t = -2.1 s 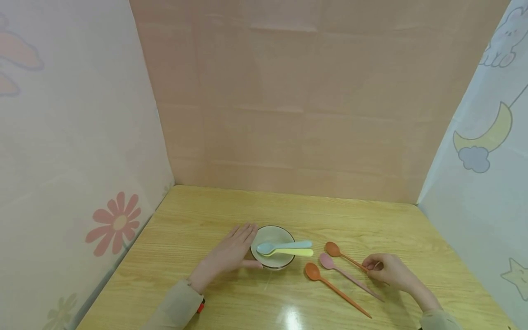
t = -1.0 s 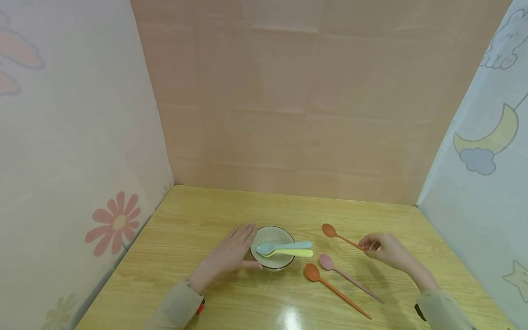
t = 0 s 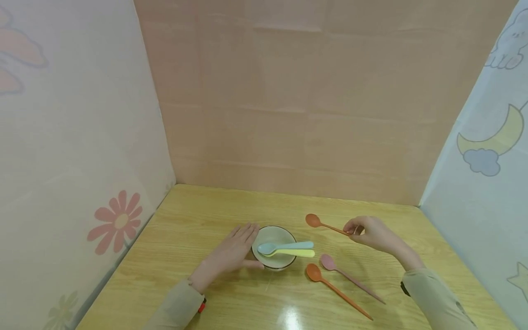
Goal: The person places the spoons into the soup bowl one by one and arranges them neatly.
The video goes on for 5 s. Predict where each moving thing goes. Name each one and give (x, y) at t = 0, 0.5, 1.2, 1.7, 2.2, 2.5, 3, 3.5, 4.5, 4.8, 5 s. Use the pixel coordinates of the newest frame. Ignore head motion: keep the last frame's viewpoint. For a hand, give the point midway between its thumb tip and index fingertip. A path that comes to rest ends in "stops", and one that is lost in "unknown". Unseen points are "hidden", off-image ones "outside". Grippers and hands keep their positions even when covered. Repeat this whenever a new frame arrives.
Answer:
orange spoon: (335, 229) (326, 226) (313, 226) (303, 227) (297, 230) (294, 232) (290, 236) (286, 241) stops
right hand: (353, 239) (344, 233) (331, 231) (321, 231) (315, 232) (311, 233) (306, 237) (302, 241) stops

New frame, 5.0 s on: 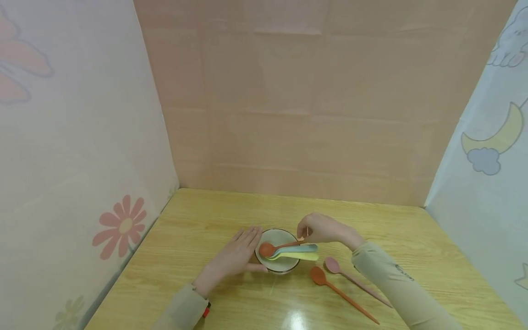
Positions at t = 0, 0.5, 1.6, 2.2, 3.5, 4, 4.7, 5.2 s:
right hand: (306, 244) (318, 239) (339, 249) (348, 260) (366, 288) (370, 293) stops

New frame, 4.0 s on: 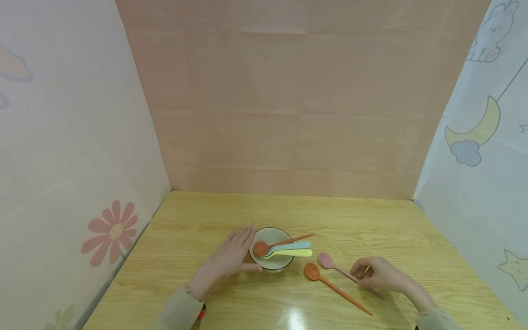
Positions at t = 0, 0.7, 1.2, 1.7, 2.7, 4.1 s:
pink spoon: (348, 276) (348, 276) (349, 276) (348, 274) (350, 261) (347, 236)
right hand: (361, 286) (360, 285) (361, 284) (361, 284) (364, 272) (360, 244)

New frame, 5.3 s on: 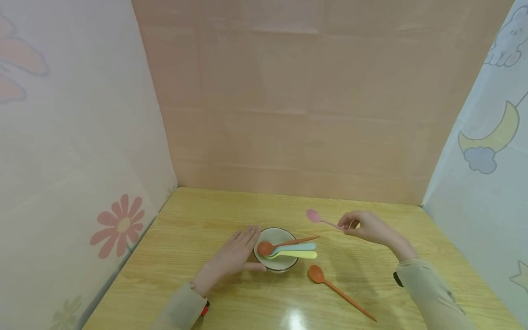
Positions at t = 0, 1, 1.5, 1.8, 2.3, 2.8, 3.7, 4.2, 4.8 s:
pink spoon: (335, 225) (322, 220) (312, 220) (307, 219) (300, 222) (296, 226) (290, 232) (287, 236) (287, 239)
right hand: (347, 234) (333, 225) (323, 224) (319, 224) (312, 226) (308, 228) (302, 235) (299, 237) (297, 240)

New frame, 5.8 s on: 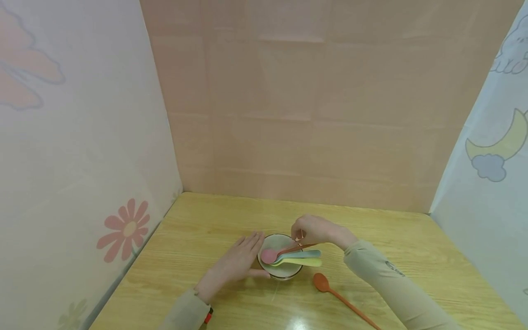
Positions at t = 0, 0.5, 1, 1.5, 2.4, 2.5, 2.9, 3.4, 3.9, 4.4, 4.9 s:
right hand: (302, 245) (309, 242) (315, 240) (322, 240) (333, 246) (334, 247) (337, 254) (342, 266) (347, 280) (349, 294) (349, 301)

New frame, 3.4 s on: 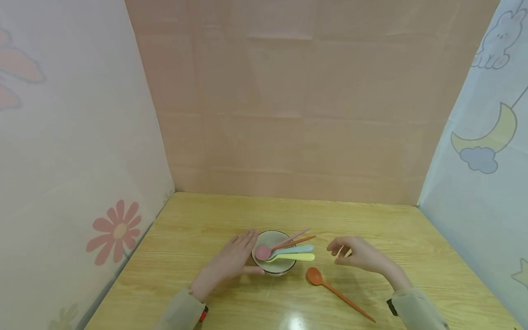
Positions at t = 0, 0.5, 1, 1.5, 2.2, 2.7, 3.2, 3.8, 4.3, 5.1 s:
orange spoon: (338, 294) (338, 294) (338, 294) (338, 294) (338, 294) (338, 294) (338, 294) (339, 291) (339, 288) (342, 268)
right hand: (336, 260) (342, 273) (344, 286) (344, 294) (344, 298) (342, 298) (342, 299) (343, 297) (344, 294) (348, 274)

